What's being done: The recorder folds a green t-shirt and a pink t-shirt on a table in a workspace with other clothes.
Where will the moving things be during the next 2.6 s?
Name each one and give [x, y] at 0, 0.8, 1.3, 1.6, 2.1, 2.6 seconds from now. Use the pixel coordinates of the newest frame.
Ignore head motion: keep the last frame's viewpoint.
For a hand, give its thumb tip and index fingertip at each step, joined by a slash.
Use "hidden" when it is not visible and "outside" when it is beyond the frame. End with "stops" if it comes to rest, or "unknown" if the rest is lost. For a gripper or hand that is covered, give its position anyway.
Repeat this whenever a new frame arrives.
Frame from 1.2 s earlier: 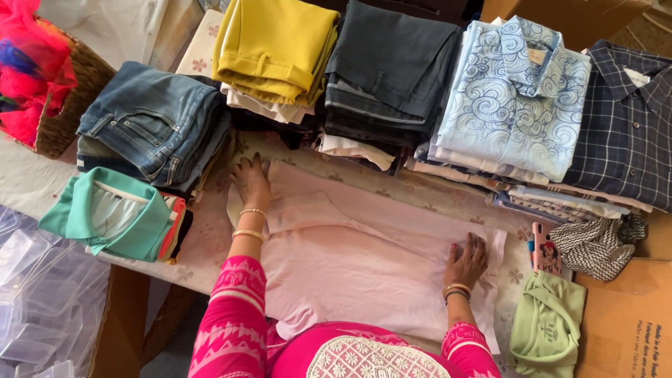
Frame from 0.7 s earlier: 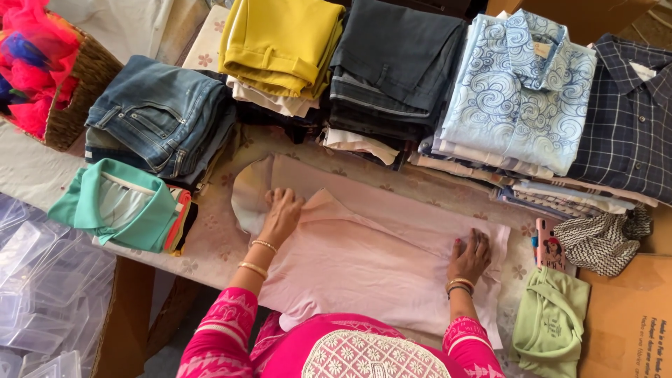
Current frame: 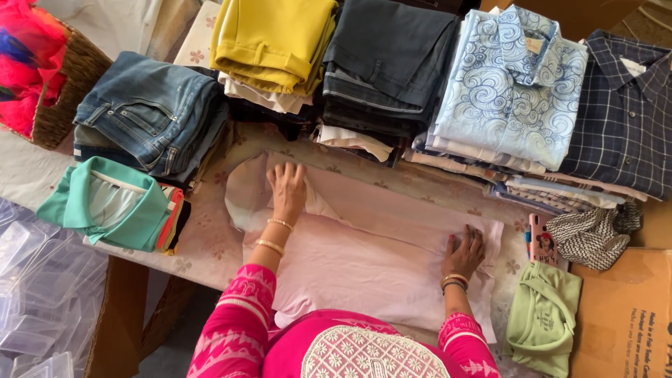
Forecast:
left hand: [300, 182]/[304, 170] [341, 211]/[344, 203] [321, 212]/[314, 186] [322, 212]/[314, 186] [320, 217]/[314, 190] [252, 264]/[236, 255]
right hand: [451, 236]/[467, 224] [452, 236]/[467, 224] [453, 234]/[469, 223] [454, 235]/[469, 223] [452, 238]/[470, 225] [455, 331]/[472, 318]

